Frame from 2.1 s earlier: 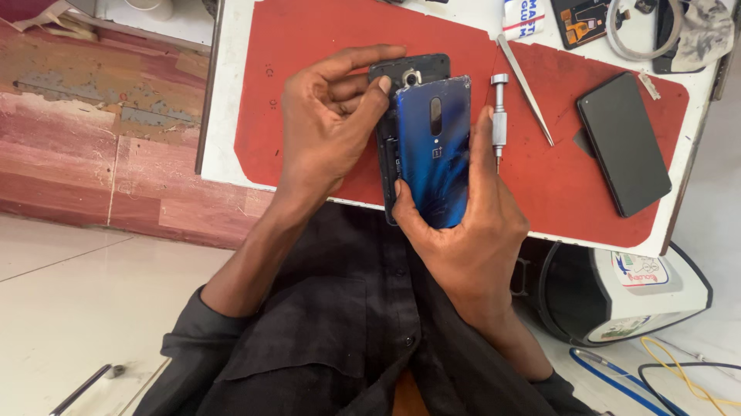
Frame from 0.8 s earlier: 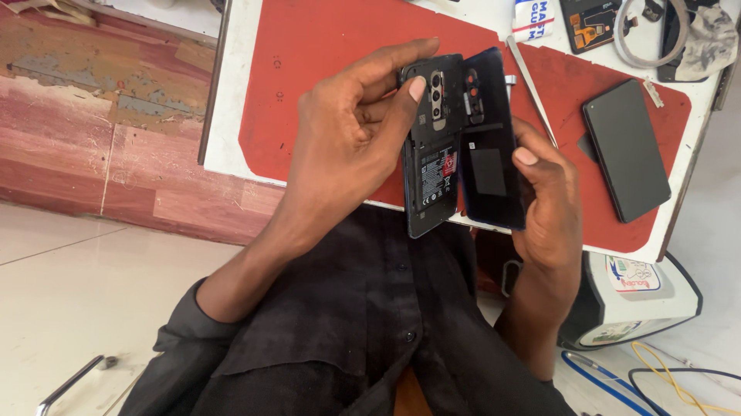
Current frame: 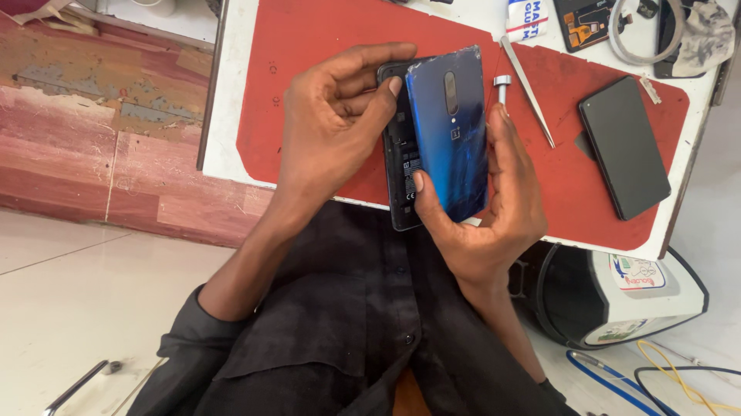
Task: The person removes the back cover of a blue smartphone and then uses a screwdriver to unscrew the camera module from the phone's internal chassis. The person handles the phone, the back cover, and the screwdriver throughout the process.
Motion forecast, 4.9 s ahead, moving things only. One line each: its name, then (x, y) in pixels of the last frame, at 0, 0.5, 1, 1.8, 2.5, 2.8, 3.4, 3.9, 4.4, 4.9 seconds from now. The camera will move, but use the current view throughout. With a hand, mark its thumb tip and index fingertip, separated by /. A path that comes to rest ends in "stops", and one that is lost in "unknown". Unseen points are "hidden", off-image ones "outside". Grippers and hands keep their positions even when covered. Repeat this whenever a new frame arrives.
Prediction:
black smartphone body with exposed internals: (410, 143) (415, 142) (422, 130) stops
blue phone back cover: (449, 135) (457, 146) (431, 173) (420, 172) (421, 171) (421, 173) (422, 177) (421, 176) (430, 171) (428, 186)
left hand: (396, 82)/(410, 46) (387, 87)/(408, 45) (394, 92)/(411, 46) (394, 87)/(413, 51) (395, 79)/(411, 38) (388, 69)/(417, 33) (383, 93)/(407, 41) (388, 95)/(411, 40) (389, 86)/(412, 43) (387, 103)/(413, 56)
right hand: (420, 171)/(498, 120) (428, 178)/(498, 131) (406, 209)/(460, 158) (388, 202)/(438, 159) (390, 201)/(445, 154) (391, 206)/(447, 156) (389, 210)/(445, 159) (390, 210)/(444, 160) (404, 205)/(456, 150) (406, 223)/(451, 162)

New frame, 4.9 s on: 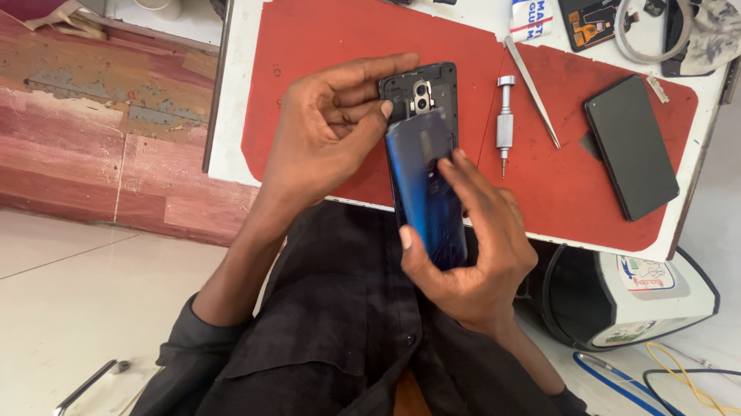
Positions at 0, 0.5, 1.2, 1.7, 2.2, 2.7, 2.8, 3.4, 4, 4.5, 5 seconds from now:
blue phone back cover: (427, 190) (433, 187) (433, 162) (431, 175) (433, 173) (439, 176) (445, 174) (445, 177) (445, 178) (444, 176) (451, 176)
left hand: (385, 106)/(410, 59) (385, 89)/(406, 62) (388, 87)/(404, 67) (389, 88)/(404, 69) (392, 88)/(409, 55) (401, 90)/(413, 41) (406, 85)/(418, 30) (417, 84)/(421, 67) (403, 98)/(418, 65) (396, 76)/(421, 60) (400, 80)/(422, 63)
right hand: (405, 226)/(450, 164) (405, 226)/(454, 169) (396, 203)/(452, 128) (419, 176)/(450, 98) (467, 83)/(454, 82) (462, 82)/(455, 81) (464, 78)/(457, 80) (463, 87)/(455, 77) (465, 84)/(454, 76) (407, 190)/(465, 100) (413, 185)/(485, 107)

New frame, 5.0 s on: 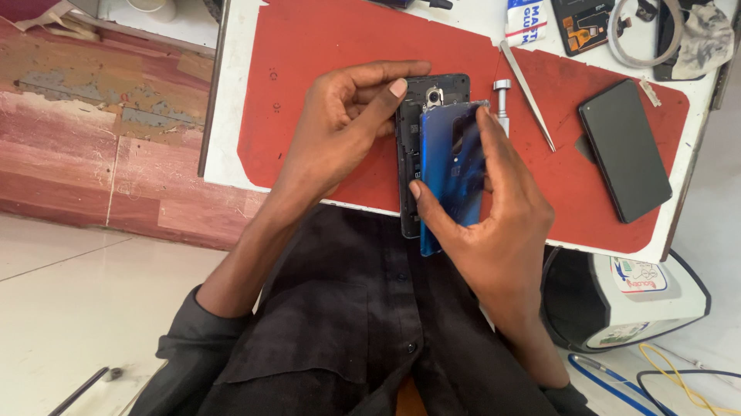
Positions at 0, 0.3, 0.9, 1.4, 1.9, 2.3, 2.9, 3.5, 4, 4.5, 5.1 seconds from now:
blue phone back cover: (453, 177) (447, 184) (447, 179) (452, 180) (454, 179) (445, 182) (455, 181) (440, 205) (473, 188) (449, 196) (444, 194)
left hand: (403, 82)/(424, 66) (406, 90)/(425, 66) (407, 109)/(425, 68) (407, 109)/(424, 70) (406, 100)/(422, 71) (402, 106)/(411, 26) (398, 101)/(406, 43) (400, 97)/(416, 39) (403, 96)/(419, 40) (402, 101)/(421, 46) (407, 103)/(424, 47)
right hand: (415, 185)/(486, 109) (412, 192)/(486, 119) (407, 183)/(485, 113) (413, 185)/(489, 116) (415, 185)/(489, 113) (406, 191)/(476, 120) (418, 187)/(491, 118) (405, 221)/(469, 144) (435, 199)/(501, 123) (413, 210)/(476, 132) (407, 207)/(473, 134)

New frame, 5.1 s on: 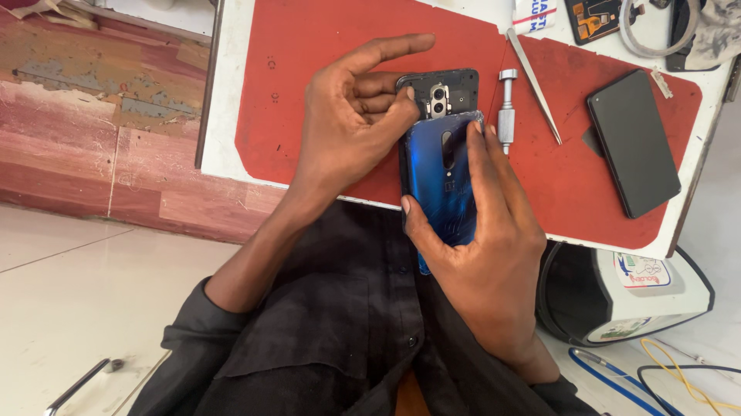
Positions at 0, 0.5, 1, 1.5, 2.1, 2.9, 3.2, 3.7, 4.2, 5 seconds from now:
left hand: (409, 95)/(427, 36) (407, 100)/(421, 32) (406, 103)/(409, 28) (405, 110)/(411, 40) (404, 114)/(404, 28) (414, 91)/(432, 35) (411, 89)/(424, 77) (393, 102)/(379, 87) (407, 101)/(399, 93) (404, 100)/(391, 98)
right hand: (408, 203)/(477, 128) (406, 198)/(474, 130) (410, 199)/(482, 126) (407, 203)/(474, 133) (404, 205)/(471, 133) (406, 198)/(469, 127) (401, 195)/(467, 126) (399, 197)/(465, 128) (401, 194)/(466, 133) (400, 196)/(466, 140)

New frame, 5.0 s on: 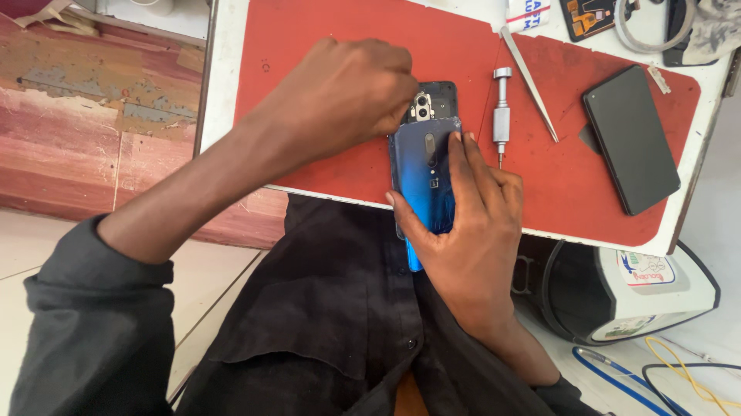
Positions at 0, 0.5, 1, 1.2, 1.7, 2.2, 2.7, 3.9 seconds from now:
left hand: (397, 101)/(384, 99) (386, 95)/(390, 90) (396, 99)/(395, 88) (394, 102)/(397, 92) (377, 112)/(366, 113) (390, 105)/(392, 80) (390, 109)/(389, 95) (306, 55)/(293, 57)

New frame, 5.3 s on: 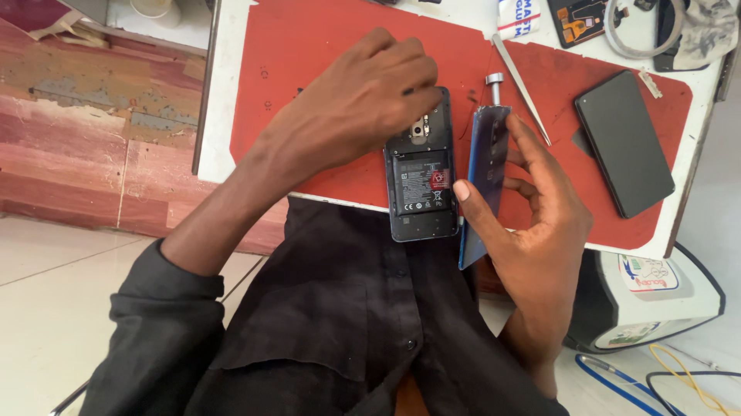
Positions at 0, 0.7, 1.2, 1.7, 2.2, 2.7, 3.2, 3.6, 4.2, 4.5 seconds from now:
black smartphone body with exposed internals: (419, 164) (419, 164) (422, 162) (423, 163) (422, 164) (419, 166) (419, 165) (423, 166) (430, 172) (436, 171)
blue phone back cover: (484, 185) (478, 176) (511, 162) (518, 163) (514, 167) (536, 138) (516, 95) (530, 106) stops
left hand: (413, 106)/(421, 96) (352, 82)/(341, 78) (404, 151)/(387, 103) (421, 162)/(445, 101) (416, 145)/(425, 86) (420, 149)/(426, 99) (395, 162)/(383, 84) (393, 162)/(391, 91) (409, 137)/(408, 100) (416, 136)/(422, 103)
right hand: (455, 186)/(515, 120) (458, 182)/(490, 114) (494, 160)/(530, 98) (499, 162)/(533, 101) (493, 162)/(527, 104) (511, 137)/(555, 83) (449, 111)/(468, 82) (452, 113)/(456, 90) (478, 120)/(456, 103) (483, 119)/(472, 104)

